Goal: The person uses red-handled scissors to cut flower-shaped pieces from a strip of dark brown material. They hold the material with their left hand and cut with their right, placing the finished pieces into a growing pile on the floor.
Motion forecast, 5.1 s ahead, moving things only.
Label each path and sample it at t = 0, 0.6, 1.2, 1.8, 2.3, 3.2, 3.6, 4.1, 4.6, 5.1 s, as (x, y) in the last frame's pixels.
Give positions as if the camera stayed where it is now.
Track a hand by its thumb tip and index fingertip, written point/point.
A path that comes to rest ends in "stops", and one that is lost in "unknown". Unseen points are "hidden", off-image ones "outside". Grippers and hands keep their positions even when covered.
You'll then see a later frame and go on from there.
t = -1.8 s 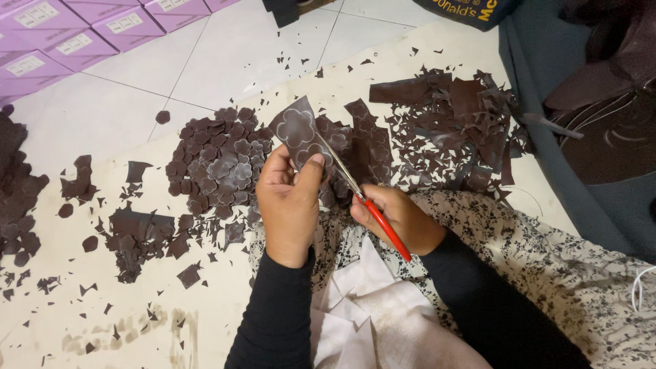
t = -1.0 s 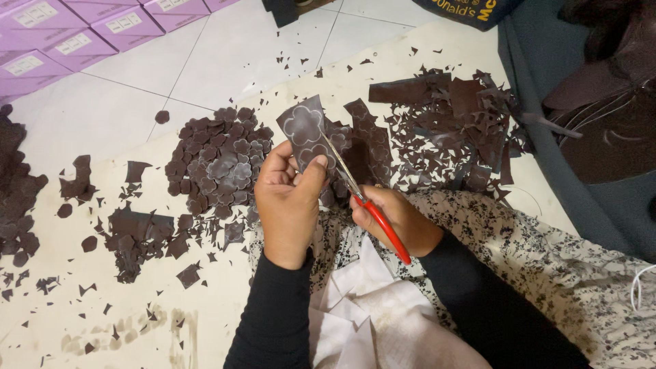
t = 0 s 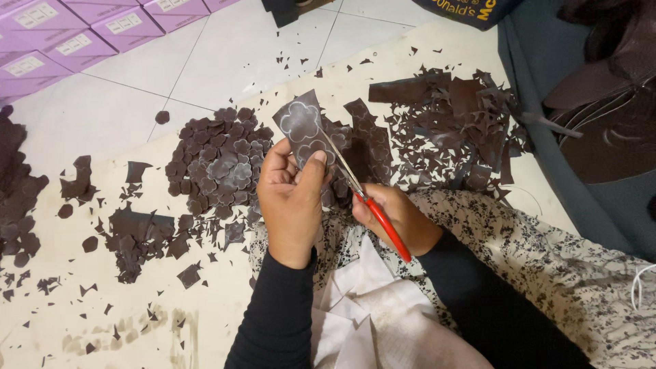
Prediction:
small brown leather piece with flower outline: (305, 133) (309, 140) (313, 142) (318, 140) (317, 136) (312, 141) (313, 143) (324, 149) stops
left hand: (318, 156)/(307, 138) (315, 164)/(303, 135) (314, 166)/(299, 137) (323, 161)/(316, 159) (325, 159)/(318, 160) (317, 161)/(319, 161) (316, 164)/(318, 164) (325, 164)/(327, 164) (322, 163)/(326, 163) (320, 162)/(323, 160)

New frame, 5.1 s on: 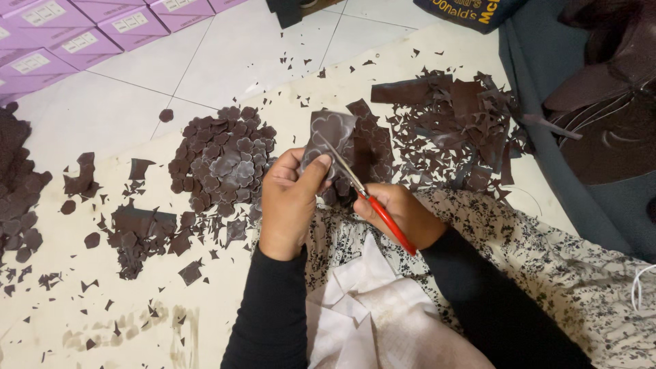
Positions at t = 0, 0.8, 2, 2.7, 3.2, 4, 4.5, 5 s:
small brown leather piece with flower outline: (327, 146) (332, 149) (329, 146) (324, 150) (324, 153) (324, 158) (330, 155) (317, 158)
left hand: (323, 159)/(326, 158) (326, 159)/(331, 163) (326, 161)/(331, 150) (318, 161)/(324, 154) (324, 163)/(330, 156) (331, 160)/(330, 155) (336, 158)/(335, 159) (321, 159)/(320, 149)

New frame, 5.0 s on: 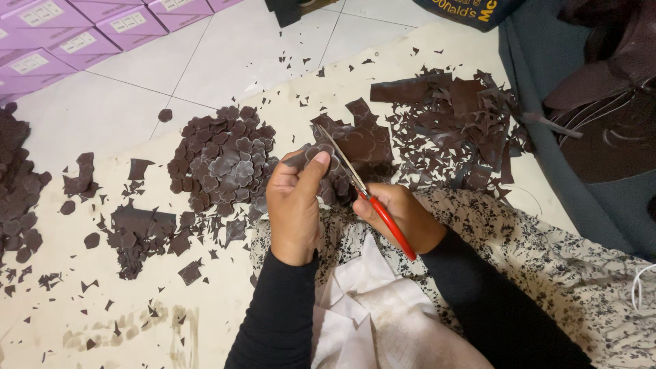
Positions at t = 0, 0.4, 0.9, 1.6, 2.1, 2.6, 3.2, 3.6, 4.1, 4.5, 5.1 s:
left hand: (320, 158)/(319, 149) (325, 162)/(326, 152) (332, 156)/(337, 153) (331, 153)/(337, 150) (334, 152)/(341, 148) (325, 156)/(331, 153) (324, 157)/(329, 155) (317, 156)/(323, 154) (323, 157)/(328, 158) (330, 157)/(334, 156) (323, 158)/(329, 158)
right hand: (356, 205)/(368, 218) (355, 207)/(363, 214) (353, 198)/(356, 207) (359, 197)/(358, 210) (360, 191)/(363, 208) (357, 200)/(369, 213) (356, 200)/(369, 214) (357, 204)/(371, 217) (355, 210)/(363, 217) stops

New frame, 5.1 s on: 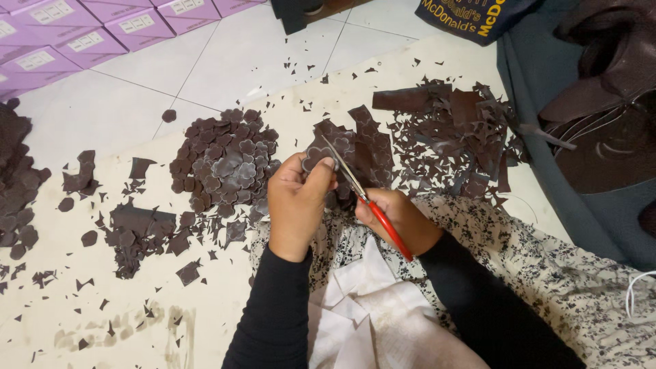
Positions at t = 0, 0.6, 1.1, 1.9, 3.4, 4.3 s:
right hand: (356, 209)/(367, 221) (359, 201)/(365, 214) (353, 216)/(359, 217) (354, 212)/(352, 218) (358, 204)/(359, 220) (357, 209)/(364, 221)

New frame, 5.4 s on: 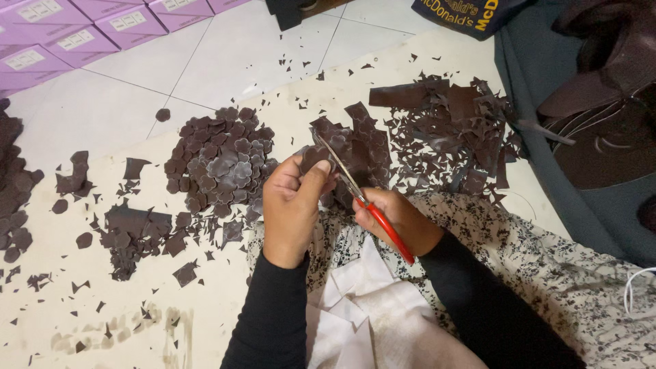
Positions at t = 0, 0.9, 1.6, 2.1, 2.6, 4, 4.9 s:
small brown leather piece with flower outline: (316, 160) (309, 159) (306, 166) (303, 169) (296, 168) (327, 157) (319, 164)
left hand: (321, 167)/(330, 162) (316, 163)/(323, 163) (314, 171)/(322, 174) (315, 176)/(320, 179) (309, 171)/(316, 174) (328, 162)/(328, 157) (324, 158)/(325, 164)
right hand: (355, 214)/(362, 220) (353, 214)/(363, 223) (349, 218)/(358, 224) (346, 224)/(358, 228) (344, 218)/(349, 229) (354, 206)/(358, 220) (352, 210)/(359, 224)

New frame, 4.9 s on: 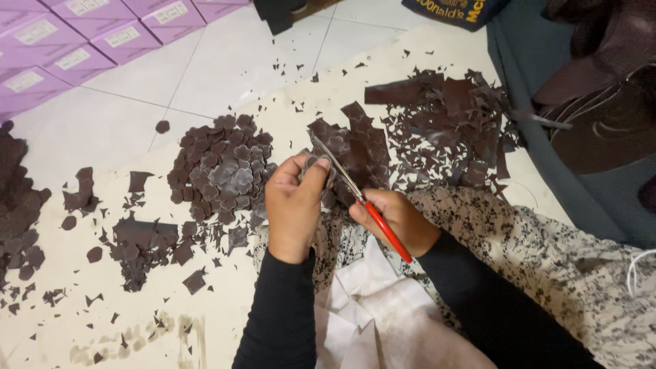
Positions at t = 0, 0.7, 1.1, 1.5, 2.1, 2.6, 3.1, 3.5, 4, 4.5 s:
red-handled scissors: (363, 200) (390, 167) (406, 158) (395, 164) (395, 165) (389, 168) (393, 158) (388, 155) (372, 174) (374, 168)
small brown leather piece with flower outline: (318, 167) (329, 159) (336, 183) (278, 177) stops
long brown leather strip with flower outlines: (359, 161) (359, 161) (359, 161) (359, 161) (361, 161) (360, 162) (366, 165) (365, 160) (348, 151) (341, 157)
left hand: (323, 161)/(324, 167) (327, 152)/(332, 145) (339, 171)/(345, 169) (264, 161)/(258, 155) (373, 174)/(350, 153) (354, 168)/(345, 156) (370, 176)/(373, 171) (357, 168)/(358, 162) (334, 155)/(344, 144) (333, 153)/(340, 140)
right hand: (353, 211)/(362, 223) (362, 184)/(378, 192) (375, 166)/(385, 177) (368, 172)/(381, 183) (365, 178)/(374, 187) (360, 176)/(372, 183) (363, 156)/(369, 171) (366, 163)/(373, 155) (354, 181)/(356, 175) (345, 185)/(360, 179)

